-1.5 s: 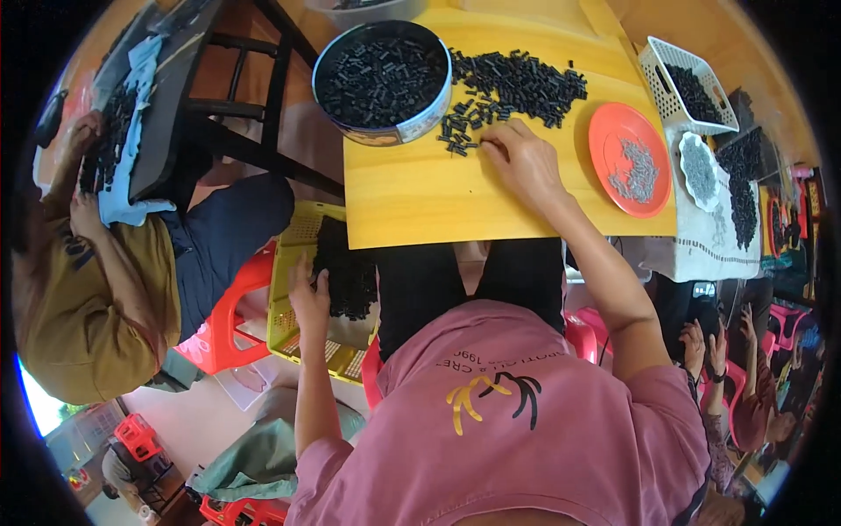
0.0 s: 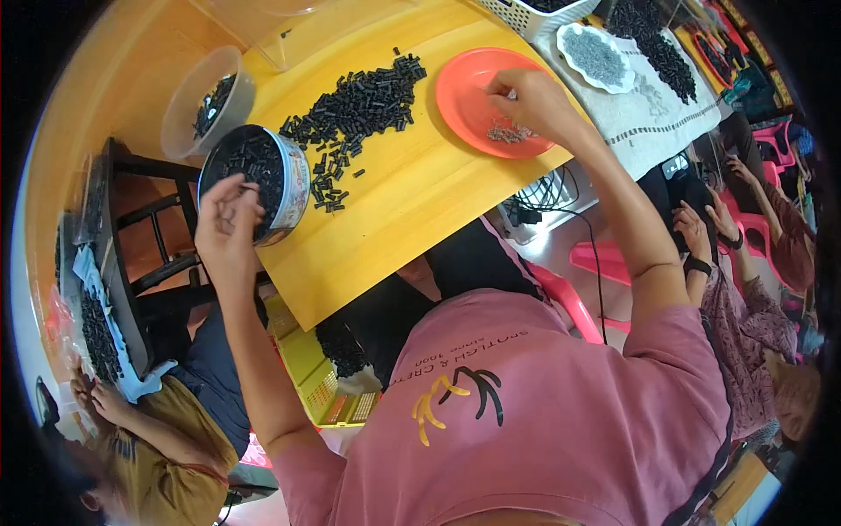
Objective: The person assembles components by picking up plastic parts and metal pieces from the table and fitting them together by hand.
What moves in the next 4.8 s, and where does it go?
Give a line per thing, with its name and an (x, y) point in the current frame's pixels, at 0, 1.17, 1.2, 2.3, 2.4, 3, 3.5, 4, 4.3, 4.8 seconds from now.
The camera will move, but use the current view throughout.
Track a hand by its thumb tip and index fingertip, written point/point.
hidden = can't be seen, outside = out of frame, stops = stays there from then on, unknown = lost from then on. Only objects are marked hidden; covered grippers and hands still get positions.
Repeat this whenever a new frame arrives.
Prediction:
small black plastic housing: hidden (387, 188) (386, 189) (358, 222) (355, 220) (367, 213) (371, 214) (367, 216) (365, 198) (384, 221)
tiny metal spring: (510, 95) (387, 188) (386, 188) hidden hidden hidden hidden hidden hidden hidden
small black plastic plunger: hidden hidden hidden hidden hidden (367, 211) (369, 212) (369, 210) (372, 187) (393, 213)
left hand: (249, 193)/(243, 175) (393, 199)/(387, 189) (394, 200)/(387, 189) (363, 229)/(360, 219) (360, 228)/(358, 217) (373, 225)/(367, 213) (378, 225)/(370, 216) (370, 219)/(364, 213) (371, 207)/(361, 200) (388, 228)/(375, 215)
right hand: (491, 98)/(492, 91) (400, 182)/(387, 174) (399, 182)/(388, 175) (366, 170)/(358, 164) (368, 169)/(358, 162) (374, 207)/(362, 196) (377, 213)/(371, 202) (369, 207)/(372, 203) (380, 163)/(374, 177) (391, 191)/(377, 217)

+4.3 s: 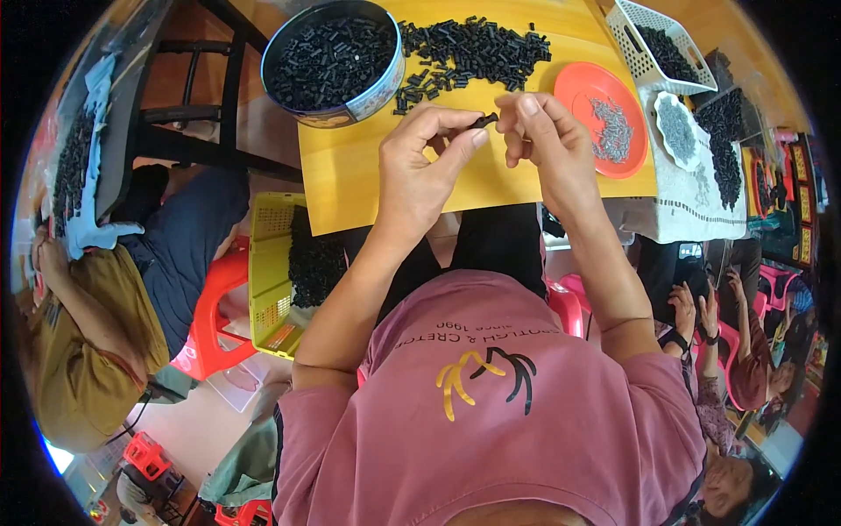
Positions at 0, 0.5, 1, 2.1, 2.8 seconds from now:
small black plastic housing: (478, 124) (497, 153) (510, 169) (491, 148) (482, 141)
small black plastic plunger: (491, 118) (510, 151) (515, 168) hidden hidden
left hand: (479, 136)/(473, 124) (498, 161)/(497, 141) (507, 177)/(508, 164) (491, 156)/(490, 145) (482, 151)/(473, 143)
right hand: (523, 101)/(497, 111) (525, 130)/(481, 147) (524, 151)/(493, 158) (493, 144)/(514, 143) (492, 140)/(504, 141)

